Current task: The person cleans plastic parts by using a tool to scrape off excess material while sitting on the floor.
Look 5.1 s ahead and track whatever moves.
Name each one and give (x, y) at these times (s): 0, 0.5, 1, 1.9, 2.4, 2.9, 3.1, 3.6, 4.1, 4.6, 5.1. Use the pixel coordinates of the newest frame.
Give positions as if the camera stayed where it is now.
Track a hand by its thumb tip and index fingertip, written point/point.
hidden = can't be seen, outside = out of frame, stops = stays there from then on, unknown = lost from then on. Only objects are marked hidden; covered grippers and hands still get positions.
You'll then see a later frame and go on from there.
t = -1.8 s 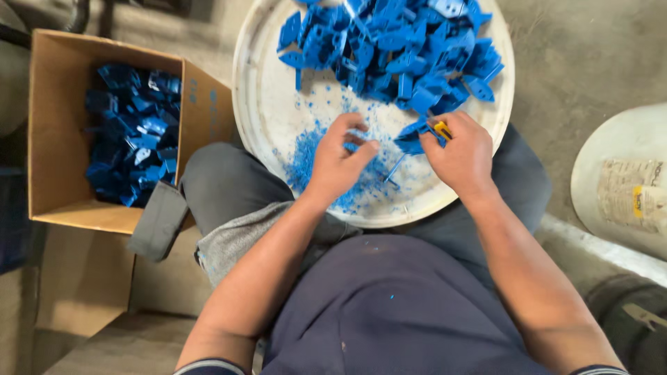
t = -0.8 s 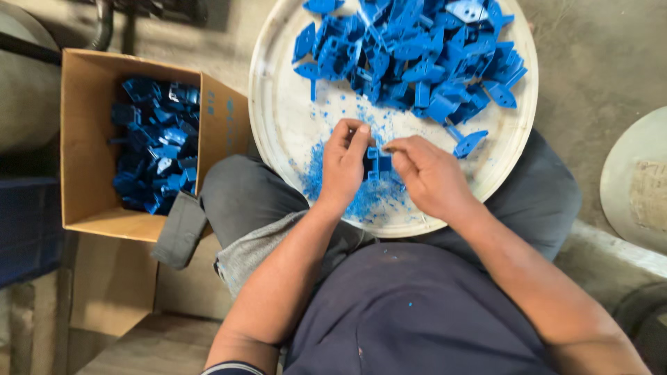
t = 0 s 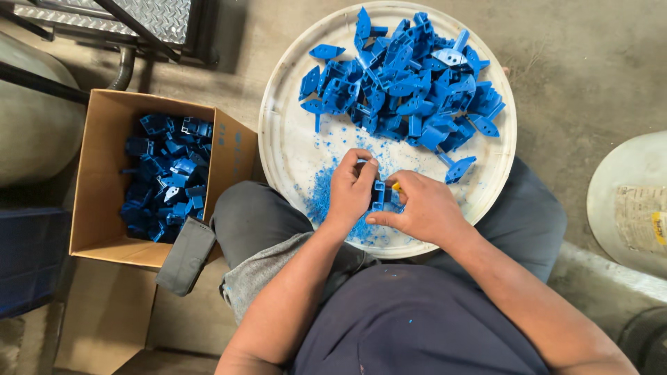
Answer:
blue plastic part: (379, 195) (380, 194) (379, 194) (376, 187) (383, 181) (385, 187) (384, 186) (387, 187) (386, 188) (385, 188) (383, 181)
yellow utility knife: (396, 186) (398, 186) (395, 189) (392, 205) (416, 178) (411, 180) (411, 180) (411, 181) (408, 183) (406, 191) (406, 178)
left hand: (374, 162)/(374, 161) (371, 164)/(371, 158) (372, 163)/(372, 159) (369, 158)/(367, 158) (368, 157)/(382, 174) (373, 158)/(380, 174) (375, 159)/(381, 174) (377, 159)/(383, 175) (378, 161)/(383, 176) (381, 164)/(376, 186) (370, 157)/(374, 178)
right hand: (368, 225)/(391, 183) (368, 225)/(393, 186) (366, 222)/(396, 191) (368, 212)/(399, 209) (395, 182)/(403, 172) (381, 203)/(406, 185) (381, 203)/(407, 186) (380, 204)/(407, 185) (379, 204)/(407, 186) (383, 202)/(409, 202) (378, 199)/(404, 180)

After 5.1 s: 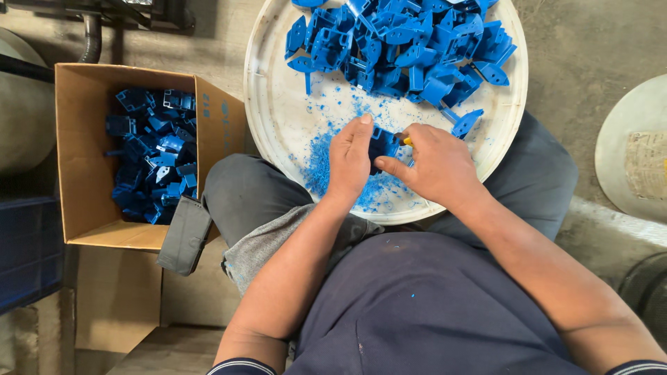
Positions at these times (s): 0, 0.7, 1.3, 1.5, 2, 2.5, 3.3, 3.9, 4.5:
yellow utility knife: (407, 141) (401, 154) (407, 146) (403, 147) (402, 153) (411, 142) (397, 149) (395, 153) (394, 159)
left hand: (367, 119)/(373, 143) (369, 117)/(371, 144) (372, 138)/(370, 135) (375, 143)/(372, 141) (376, 142)/(370, 141) (371, 126)/(369, 123) (375, 123)/(375, 137) stops
right hand: (378, 166)/(405, 143) (378, 164)/(406, 160) (379, 164)/(405, 152) (373, 166)/(402, 154) (375, 161)/(405, 163) (381, 161)/(406, 150) (367, 194)/(396, 150) (369, 185)/(398, 155) (368, 181)/(397, 163)

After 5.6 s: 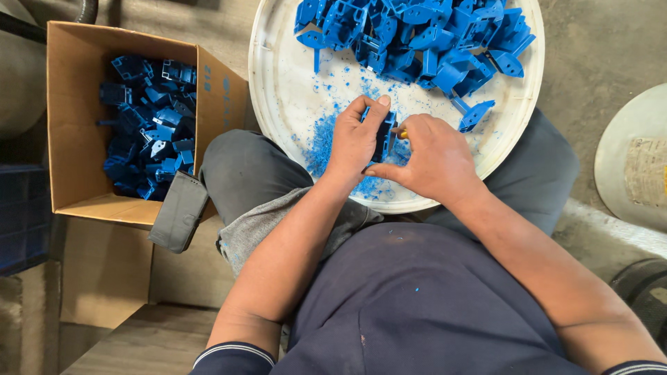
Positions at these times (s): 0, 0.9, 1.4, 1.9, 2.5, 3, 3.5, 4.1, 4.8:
blue plastic part: (384, 135) (385, 133) (382, 126) (383, 117) (382, 119) (381, 120) (386, 123) (388, 126) (388, 134)
yellow utility knife: (403, 134) (400, 145) (402, 153) (415, 134) (408, 145) (415, 129) (413, 132) (415, 131) (410, 137)
left hand: (385, 99)/(383, 118) (386, 97)/(381, 116) (374, 93)/(374, 110) (362, 95)/(368, 97) (361, 96)/(367, 99) (378, 95)/(370, 99) (381, 97)/(377, 105) (387, 96)/(380, 111) (395, 104)/(380, 119)
right hand: (372, 176)/(405, 138) (371, 171)/(404, 149) (373, 163)/(408, 164) (380, 145)/(417, 146) (382, 145)/(409, 155) (381, 156)/(407, 132) (380, 156)/(407, 133) (382, 157)/(410, 133) (379, 164)/(408, 138)

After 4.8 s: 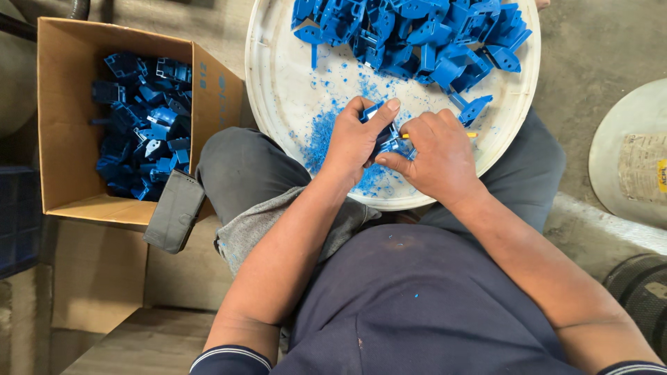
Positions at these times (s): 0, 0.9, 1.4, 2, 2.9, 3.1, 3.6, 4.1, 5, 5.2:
yellow utility knife: (407, 136) (406, 144) (421, 136) (404, 139) (402, 143) (401, 142) (403, 138) (400, 144) (397, 157) (400, 149)
left hand: (393, 103)/(378, 118) (395, 105)/(385, 111) (390, 102)/(379, 89) (380, 102)/(380, 104) stops
right hand: (376, 163)/(406, 137) (376, 165)/(409, 152) (399, 136)/(411, 136) (371, 181)/(396, 141) (371, 175)/(401, 147) (371, 172)/(401, 147) (370, 171)/(400, 140) (371, 169)/(400, 150) (370, 168)/(402, 164) (369, 168)/(404, 156)

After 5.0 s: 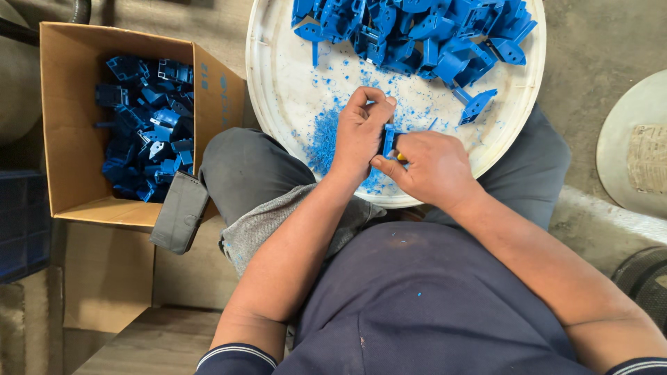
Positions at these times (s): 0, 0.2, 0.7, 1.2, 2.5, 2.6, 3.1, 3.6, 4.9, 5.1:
blue plastic part: (388, 140) (387, 140) (388, 138) (391, 129) (396, 129) (396, 130) (397, 130) (398, 130) (400, 116) (398, 117)
yellow utility knife: (400, 155) (404, 147) (401, 158) (425, 133) (416, 131) (420, 127) (412, 138) (413, 137) (418, 137) (416, 142)
left hand: (393, 101)/(386, 103) (391, 100)/(385, 101) (390, 99)/(384, 101) (380, 100)/(389, 112) (389, 99)/(393, 119) (388, 99)/(394, 120) (390, 100)/(395, 123) (392, 99)/(391, 127) (393, 123)/(391, 121) (394, 117)/(390, 119)
right hand: (373, 166)/(405, 162) (373, 167)/(407, 153) (372, 164)/(407, 163) (400, 136)/(412, 135) (378, 163)/(413, 136) (380, 166)/(418, 130) (376, 164)/(416, 145) (378, 164)/(417, 146) (393, 139)/(417, 145) (392, 139)/(417, 149)

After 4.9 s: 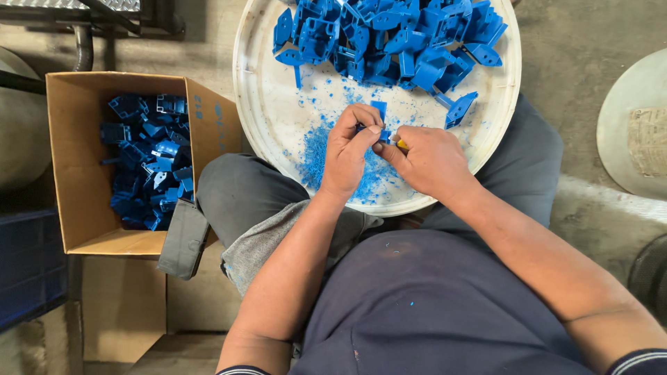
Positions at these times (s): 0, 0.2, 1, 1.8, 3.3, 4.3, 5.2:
blue plastic part: (379, 126) (378, 127) (372, 144) (376, 145) (376, 139) stops
yellow utility knife: (401, 144) (400, 149) (394, 142) (393, 145) (393, 150) stops
left hand: (374, 133)/(372, 132) (374, 128)/(370, 130) (363, 108)/(364, 129) (371, 110)/(369, 131) (366, 103)/(369, 124) (375, 109)/(373, 122) (371, 107)/(370, 121)
right hand: (377, 149)/(402, 152) (376, 149)/(403, 155) (365, 182)/(391, 141) (365, 181)/(395, 144) (366, 173)/(393, 151) (367, 173)/(400, 160) (367, 172)/(399, 159)

